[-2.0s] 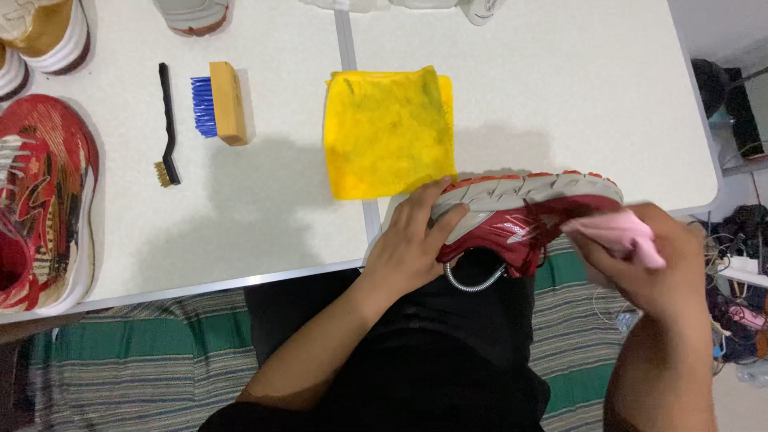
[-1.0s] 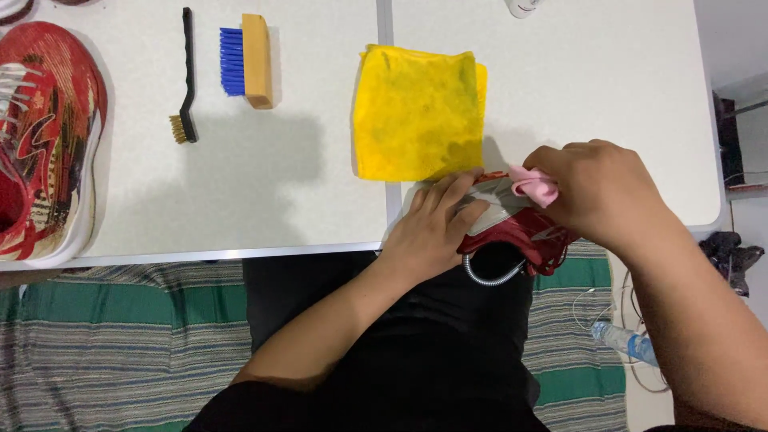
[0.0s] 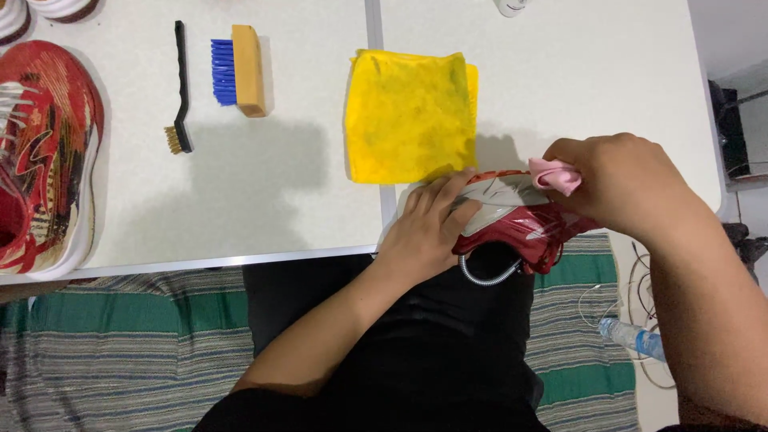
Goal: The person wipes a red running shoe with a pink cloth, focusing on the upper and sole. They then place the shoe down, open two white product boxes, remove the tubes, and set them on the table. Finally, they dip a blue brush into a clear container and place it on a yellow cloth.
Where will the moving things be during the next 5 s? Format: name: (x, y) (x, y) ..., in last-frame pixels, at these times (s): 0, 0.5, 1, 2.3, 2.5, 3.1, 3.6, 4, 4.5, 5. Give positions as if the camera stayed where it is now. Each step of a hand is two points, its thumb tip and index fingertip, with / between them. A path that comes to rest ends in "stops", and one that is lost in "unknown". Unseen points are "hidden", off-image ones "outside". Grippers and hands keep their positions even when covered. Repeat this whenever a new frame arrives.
dark red running shoe with grey sole: (508, 218) (508, 219) (509, 219) (508, 218) (509, 217) (506, 219) (507, 219) (509, 216) (513, 215) (531, 217)
pink cloth: (554, 175) (538, 165) (549, 185) (587, 177) (569, 173) (539, 171) (556, 166) (596, 163) (563, 179) (528, 195)
right hand: (557, 202)/(554, 176) (537, 155)/(563, 169) (529, 195)/(532, 185) (571, 191)/(576, 192) (561, 186)/(562, 180) (544, 175)/(558, 182) (530, 185)/(531, 170) (582, 157)/(600, 171) (530, 199)/(534, 159) (488, 227)/(491, 191)

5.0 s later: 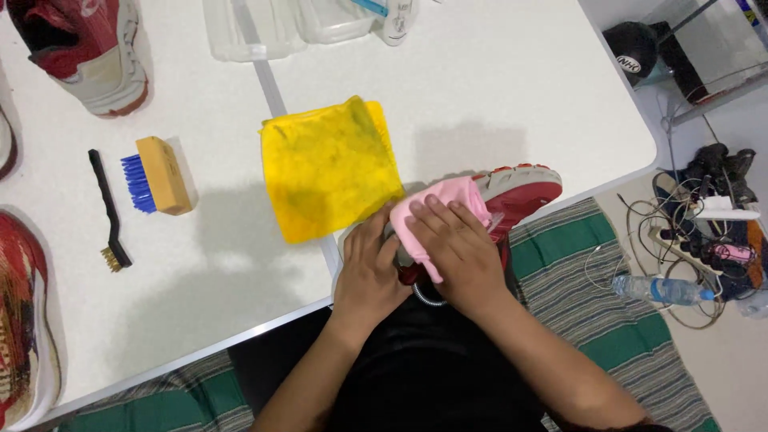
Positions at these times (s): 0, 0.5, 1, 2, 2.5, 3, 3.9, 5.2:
pink cloth: (439, 214) (623, 180) (509, 188) (643, 184) (473, 208) (535, 207) (437, 246) (500, 212)
left hand: (412, 261)/(406, 232) (431, 265)/(403, 234) (417, 259)/(392, 211) (429, 264)/(388, 213) (409, 253)/(384, 215) (410, 262)/(384, 211) (411, 255)/(384, 217) (415, 260)/(396, 216)
right hand: (412, 254)/(405, 219) (627, 177)/(635, 157) (498, 216)/(493, 179) (642, 188)/(666, 166) (447, 239)/(438, 202) (523, 217)/(507, 194) (453, 270)/(441, 252) (545, 197)/(530, 188)

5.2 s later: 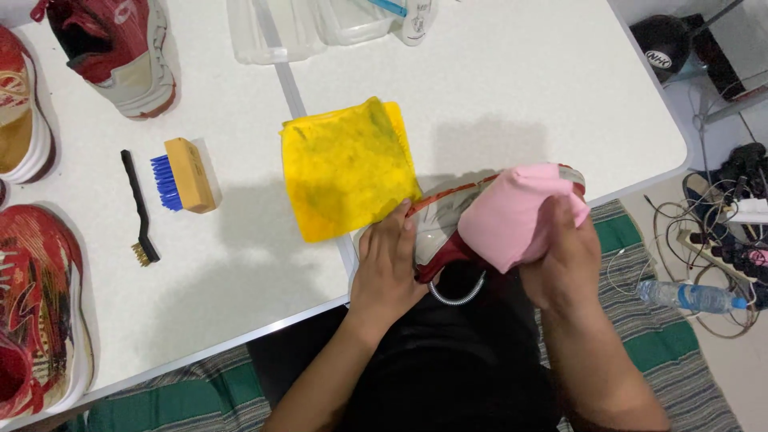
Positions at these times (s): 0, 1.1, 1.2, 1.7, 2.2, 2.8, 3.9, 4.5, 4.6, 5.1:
dark red running shoe with grey sole: (469, 223) (470, 222) (468, 223) (460, 225) (457, 233) (455, 233) (456, 236) stops
pink cloth: (518, 214) (508, 221) (554, 187) (564, 177) (469, 219) (492, 186) (507, 180) (493, 194) (491, 196) (472, 185)
left hand: (431, 261)/(412, 216) (434, 259)/(412, 217) (433, 261)/(412, 217) (446, 263)/(405, 222) (443, 262)/(405, 224) (441, 264)/(411, 220) (438, 271)/(418, 219) stops
right hand: (565, 199)/(549, 190) (519, 222)/(477, 234) (562, 185)/(563, 177) (575, 166)/(569, 166) (466, 208)/(457, 202) (492, 196)/(478, 176) (503, 196)/(499, 183) (503, 197)/(483, 190) (506, 210)/(479, 193) (472, 199)/(491, 180)

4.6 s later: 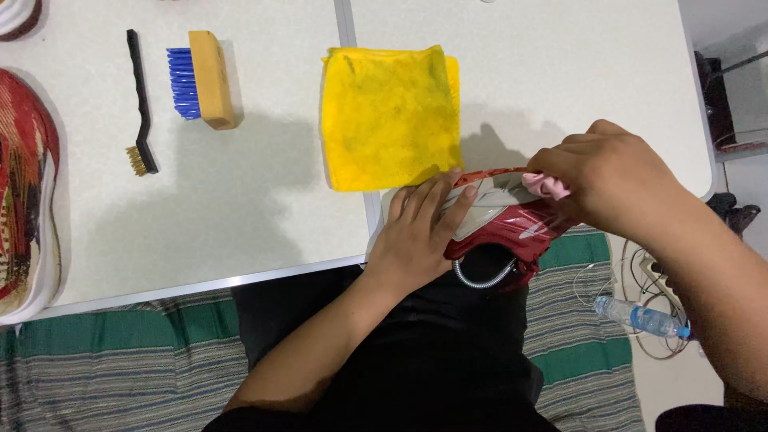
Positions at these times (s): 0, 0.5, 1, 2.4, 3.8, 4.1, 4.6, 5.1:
dark red running shoe with grey sole: (499, 220) (499, 222) (497, 220) (494, 218) (445, 331) (421, 334) (414, 326) (382, 334)
pink cloth: (545, 185) (530, 168) (523, 192) (517, 204) (632, 277) (559, 327) (518, 327) (496, 343)
left hand: (462, 252)/(472, 191) (467, 250)/(471, 192) (470, 240)/(471, 192) (469, 247)/(468, 189) (445, 326)/(474, 304) (409, 334)/(433, 313) (405, 321)/(423, 309) (358, 327)/(379, 316)
right hand: (555, 203)/(534, 179) (529, 183)/(550, 168) (529, 182)/(514, 190) (518, 188)/(515, 189) (578, 284)/(601, 254) (518, 342)/(507, 309) (486, 333)/(482, 311) (466, 350)/(451, 320)

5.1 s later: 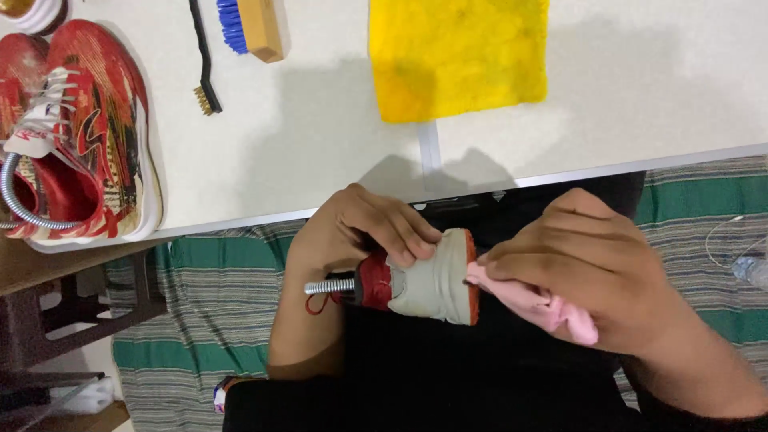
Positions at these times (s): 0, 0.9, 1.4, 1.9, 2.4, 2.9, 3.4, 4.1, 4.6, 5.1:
dark red running shoe with grey sole: (408, 280) (433, 265) (430, 262) (398, 264) (399, 250) (155, 235) (364, 100) (343, 61) (389, 97) (417, 76)
pink cloth: (536, 305) (547, 280) (550, 297) (528, 276) (533, 294) (687, 212) (575, 209) (493, 186) (461, 186) (532, 125)
left hand: (380, 271)/(408, 261) (439, 248)/(462, 228) (429, 248)/(462, 225) (378, 259)/(431, 230) (377, 245)/(436, 219) outside/(3, 77) (352, 70)/outside (220, 53)/outside (414, 101)/(359, 42) (377, 37)/(386, 10)
right hand: (496, 308)/(485, 272) (539, 260)/(513, 251) (549, 280)/(518, 267) (510, 271)/(495, 260) (514, 279)/(494, 277) (653, 242)/(591, 215) (527, 222)/(531, 195) (446, 205)/(455, 173) (427, 203)/(437, 175) (519, 127)/(513, 95)

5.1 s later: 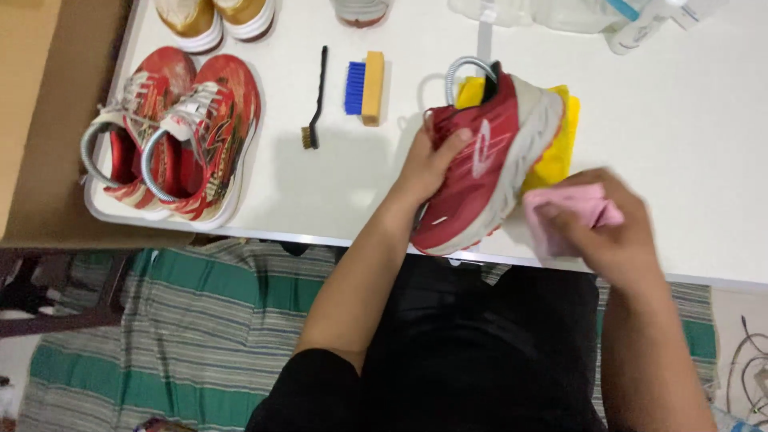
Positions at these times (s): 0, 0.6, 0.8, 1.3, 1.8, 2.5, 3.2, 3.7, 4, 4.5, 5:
dark red running shoe with grey sole: (486, 162) (481, 166) (482, 167) (481, 174) (481, 173) (481, 177) (491, 166) (476, 175) (486, 165) (486, 171) (480, 168)
pink cloth: (569, 214) (513, 175) (485, 226) (546, 89) (495, 177) (527, 154) (445, 245) (510, 149) (442, 243) (645, 128) (484, 192)
left hand: (469, 130)/(473, 115) (469, 134)/(468, 128) (471, 137)/(471, 127) (475, 135)/(466, 135) (473, 135)/(464, 139) (469, 132)/(464, 136) (466, 132)/(473, 129) (467, 130)/(465, 134) stops
right hand: (559, 212)/(558, 190) (508, 215)/(478, 164) (473, 270)/(444, 231) (568, 86)/(562, 64) (454, 236)/(459, 188) (527, 163)/(521, 182) (454, 271)/(429, 248) (502, 179)/(501, 135) (436, 286)/(415, 251) (648, 147)/(658, 145) (473, 233)/(459, 192)

